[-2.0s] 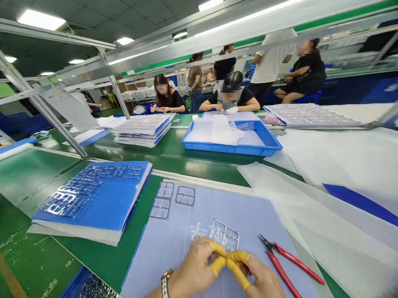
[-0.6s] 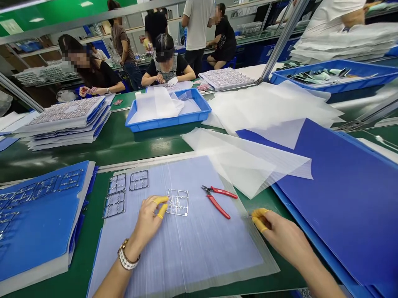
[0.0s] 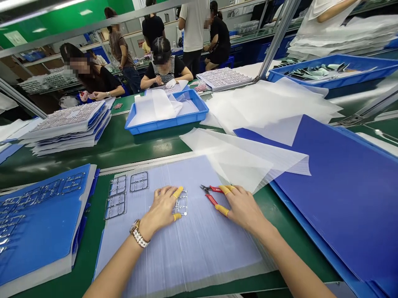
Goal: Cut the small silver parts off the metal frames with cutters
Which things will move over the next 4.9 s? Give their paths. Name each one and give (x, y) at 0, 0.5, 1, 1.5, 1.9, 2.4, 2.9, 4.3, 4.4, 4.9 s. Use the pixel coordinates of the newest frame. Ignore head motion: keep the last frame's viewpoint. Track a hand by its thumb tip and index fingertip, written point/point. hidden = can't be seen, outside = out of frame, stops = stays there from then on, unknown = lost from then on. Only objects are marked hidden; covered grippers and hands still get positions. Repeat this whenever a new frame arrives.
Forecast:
red-handled cutters: (213, 195) (216, 189) (232, 185) (197, 190) (193, 188) (193, 183) (192, 187) (186, 191) (187, 189) (181, 197)
silver metal frame: (180, 203) (180, 203) (177, 201) (175, 199) (175, 199) (173, 188) (170, 186) (169, 189) stops
left hand: (179, 213)/(185, 187) (179, 218)/(185, 187) (175, 205)/(179, 184) (170, 200)/(175, 181) (170, 194)/(171, 177) (152, 180)/(169, 168) (150, 178)/(172, 169) (154, 182)/(172, 174) (150, 181)/(170, 172) (150, 181)/(169, 172)
right hand: (219, 201)/(219, 187) (226, 197)/(219, 181) (229, 192)/(217, 185) (189, 194)/(189, 188) (185, 193)/(186, 189) (181, 188)/(186, 188) (184, 192)/(185, 185) (190, 196)/(192, 188) (189, 195)/(192, 187) (182, 203)/(185, 193)

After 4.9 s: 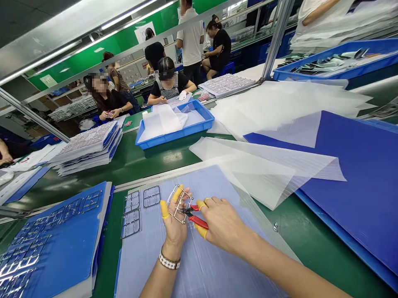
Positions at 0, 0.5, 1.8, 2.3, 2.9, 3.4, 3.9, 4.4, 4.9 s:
red-handled cutters: (195, 215) (196, 215) (185, 219) (184, 221) (183, 217) (183, 214) (185, 208) (197, 201) (198, 199)
small silver part: hidden hidden hidden hidden hidden hidden (154, 210) (186, 208) (188, 205)
right hand: (198, 221)/(200, 210) (201, 221)/(203, 214) (186, 220)/(181, 216) (185, 221)/(183, 221) unknown

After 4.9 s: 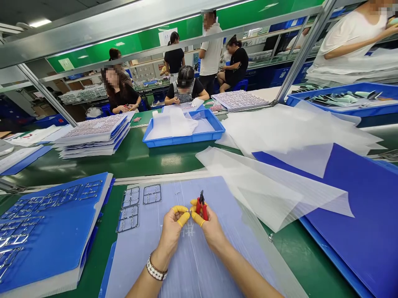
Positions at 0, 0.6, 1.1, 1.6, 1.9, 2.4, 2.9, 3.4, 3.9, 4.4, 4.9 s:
red-handled cutters: (201, 207) (201, 207) (199, 212) (210, 222) (209, 222) (207, 223) (208, 224) (209, 226) (209, 227) (210, 225) (213, 222)
small silver part: (190, 211) (189, 210) (190, 213) (192, 218) (192, 218) (191, 220) (192, 221) (193, 223) (193, 223) (193, 222) (190, 219)
left hand: (190, 212)/(187, 210) (190, 211)/(187, 210) (191, 214)/(189, 213) (190, 218)/(191, 218) (190, 218)/(192, 219) (189, 220)/(192, 221) (189, 221)/(192, 222) (190, 222)/(192, 224) (190, 222)/(193, 223) (191, 222)/(192, 224) (189, 216)/(188, 216)
right hand: (191, 211)/(192, 202) (189, 210)/(191, 202) (192, 214)/(192, 205) (211, 225)/(207, 215) (211, 225)/(206, 215) (210, 226)/(206, 217) (211, 225)/(207, 217) (212, 228)/(207, 220) (213, 229)/(209, 221) (215, 227)/(211, 220) (216, 226)/(212, 216)

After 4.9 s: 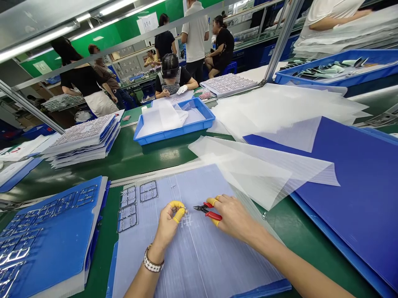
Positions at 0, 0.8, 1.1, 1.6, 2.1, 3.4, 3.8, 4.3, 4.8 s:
small silver part: (186, 210) (189, 209) (189, 210) (193, 206) stops
tiny silver piece: (173, 186) (173, 186) (173, 186) (173, 186) (173, 186) (181, 198) (184, 203) stops
left hand: (184, 208)/(184, 208) (188, 210)/(187, 209) (188, 211)/(188, 210) (189, 212)/(189, 211) (187, 208)/(189, 203) (181, 197)/(182, 198) (185, 202)/(183, 201) (186, 202)/(185, 202) (186, 203)/(186, 202)

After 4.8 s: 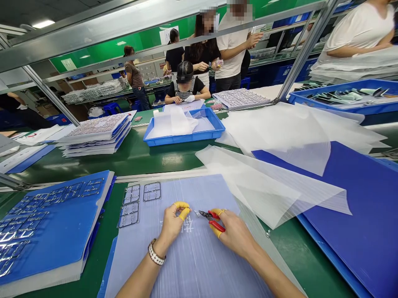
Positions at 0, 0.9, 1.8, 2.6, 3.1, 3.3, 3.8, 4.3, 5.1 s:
red-handled cutters: (213, 219) (218, 219) (207, 215) (195, 217) (171, 231) (167, 231) (182, 216) (181, 216) (184, 220)
silver metal frame: (152, 191) (152, 191) (156, 191) (176, 214) (172, 211) (171, 210) (171, 213) (171, 212) (170, 210)
left hand: (189, 208)/(189, 207) (158, 198)/(162, 195) (159, 183)/(157, 188) (176, 211)/(177, 206) unknown
right hand: (213, 222)/(210, 214) (217, 221)/(214, 213) (207, 219)/(203, 213) (189, 217)/(187, 208) (177, 226)/(169, 221) (172, 227)/(166, 220) (180, 218)/(184, 210) (180, 219)/(184, 212) (185, 223)/(188, 215)

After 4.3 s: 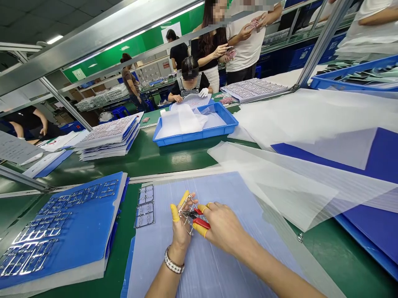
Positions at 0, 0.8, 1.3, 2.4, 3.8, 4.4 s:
right hand: (197, 221)/(201, 214) (203, 226)/(206, 217) (202, 227)/(206, 220) (205, 219)/(210, 213) (201, 228)/(198, 215) (199, 223)/(198, 210)

